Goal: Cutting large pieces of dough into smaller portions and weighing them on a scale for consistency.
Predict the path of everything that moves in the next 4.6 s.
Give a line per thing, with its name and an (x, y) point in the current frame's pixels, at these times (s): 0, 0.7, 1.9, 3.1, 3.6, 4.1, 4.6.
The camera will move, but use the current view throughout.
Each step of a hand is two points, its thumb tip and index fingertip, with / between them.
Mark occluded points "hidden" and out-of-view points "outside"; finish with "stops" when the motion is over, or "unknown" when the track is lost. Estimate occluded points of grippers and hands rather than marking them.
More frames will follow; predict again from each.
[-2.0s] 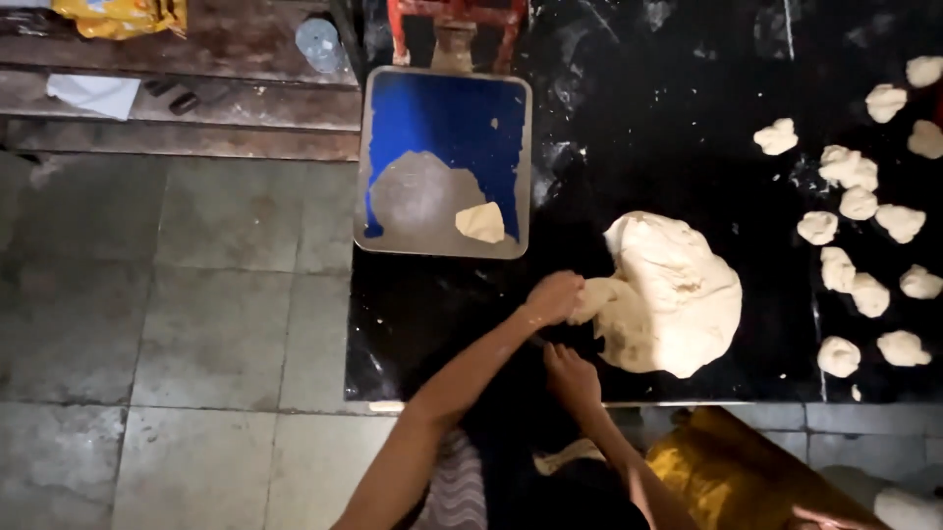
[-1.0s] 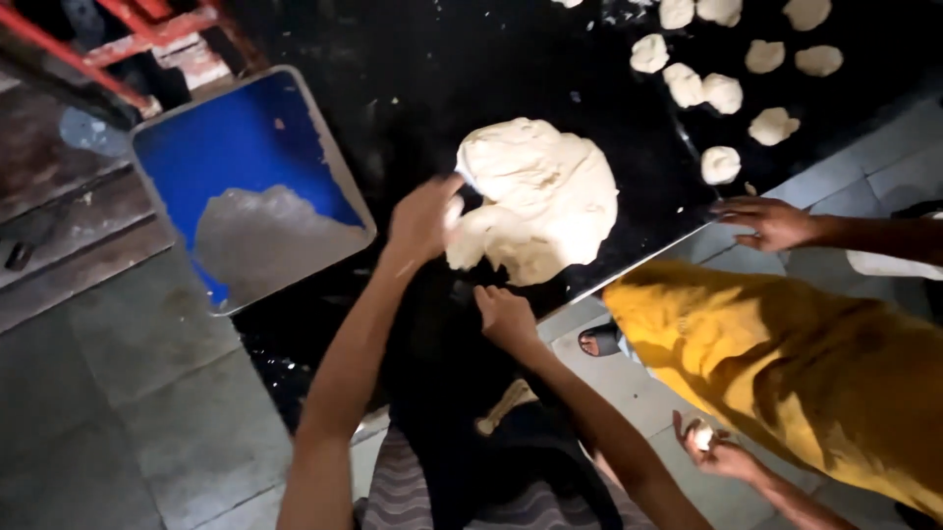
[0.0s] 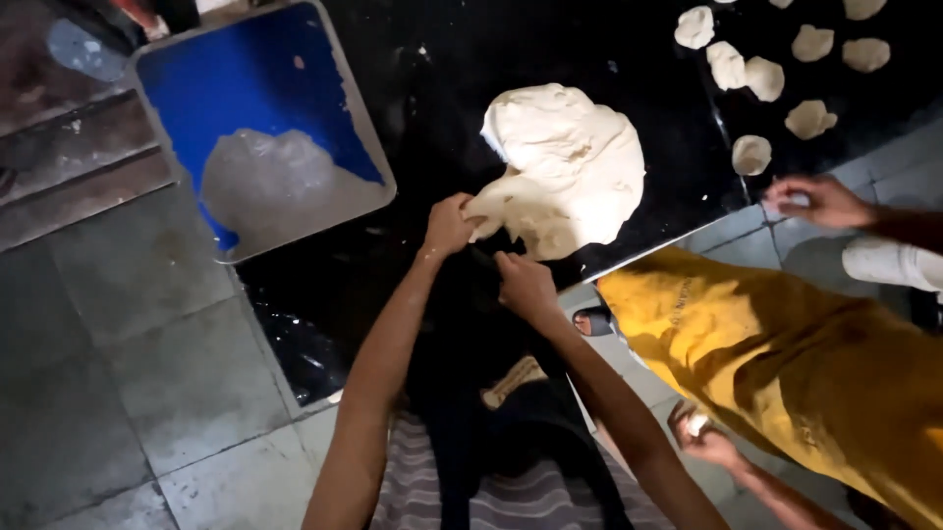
large dough mass: (564, 168) (563, 169) (549, 151) (565, 171) (565, 171) (565, 152) (505, 167)
metal dough scraper with black handle: (488, 261) (498, 248) (500, 209) (448, 228) hidden hidden hidden
left hand: (485, 218)/(476, 202) (489, 219)/(480, 202) (473, 220)/(470, 215) (381, 299)/(358, 274) (458, 239)/(449, 215) (602, 197)/(614, 191) (393, 192)/(401, 176)
right hand: (504, 278)/(500, 263) (503, 271)/(502, 256) (495, 228)/(514, 202) (460, 240)/(455, 219) (498, 256)/(495, 237) (508, 265)/(511, 263) (490, 269)/(487, 236)

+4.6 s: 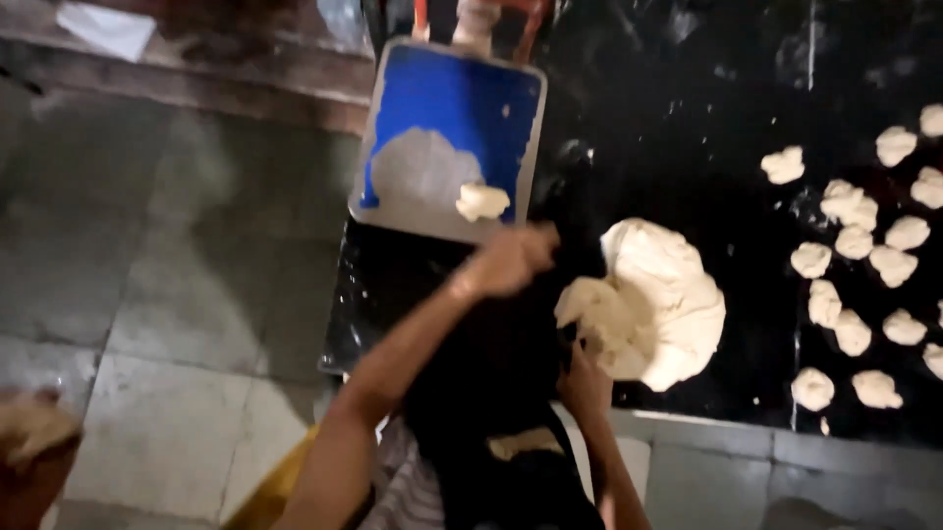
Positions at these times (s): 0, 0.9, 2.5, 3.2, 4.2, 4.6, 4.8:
metal dough scraper with black handle: hidden hidden (586, 330) (586, 330) (579, 335) (606, 361) (631, 365)
small lumpy dough piece: (480, 202) (480, 202) (519, 188) (524, 181) (543, 259) (798, 240) (747, 286)
left hand: (534, 257)/(546, 248) (596, 248)/(602, 236) (526, 171)/(510, 168) (531, 188)/(523, 164) (538, 268)/(565, 221) (776, 253)/(802, 187) (832, 273)/(849, 217)
right hand: (561, 362)/(575, 333) (576, 362)/(585, 338) (584, 350)/(595, 339) (586, 346)/(597, 333) (582, 353)/(590, 345) (604, 375)/(618, 362) (628, 379)/(643, 368)

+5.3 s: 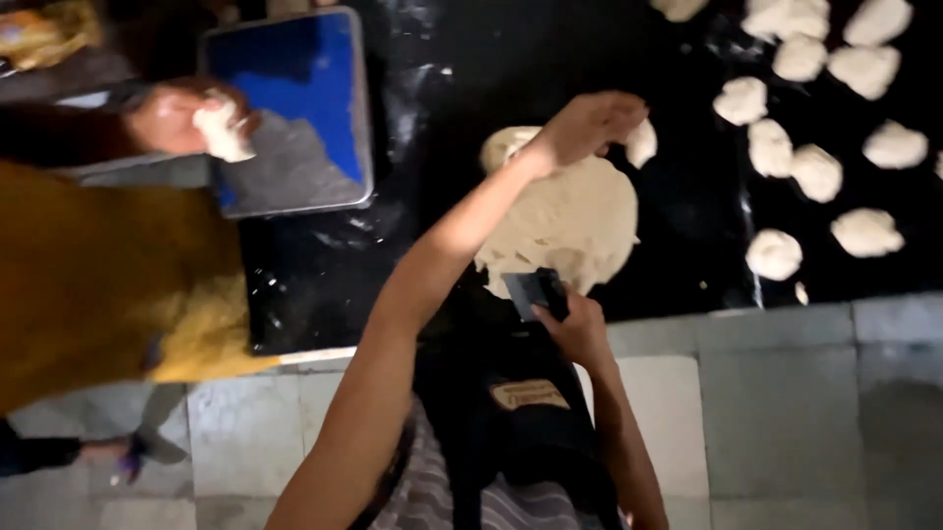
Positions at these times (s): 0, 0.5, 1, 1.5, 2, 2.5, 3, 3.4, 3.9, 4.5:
metal dough scraper with black handle: (535, 294) (454, 296) (410, 296) (451, 277) (466, 262) (475, 226) (469, 227) (475, 230) (483, 225) (484, 215)
left hand: (609, 147)/(611, 123) (374, 292)/(375, 277) (347, 350)/(349, 340) (370, 367)/(371, 354) (402, 464)/(400, 480) (282, 451)/(232, 456) outside outside outside (248, 502)/(167, 526)
right hand: (534, 308)/(548, 290) (453, 305)/(465, 287) (405, 296)/(407, 282) (448, 275)/(457, 263) (462, 255)/(473, 242) (469, 221)/(484, 199) (467, 222)/(484, 201) (471, 224)/(485, 208) (488, 225)/(494, 209) (486, 216)/(496, 198)

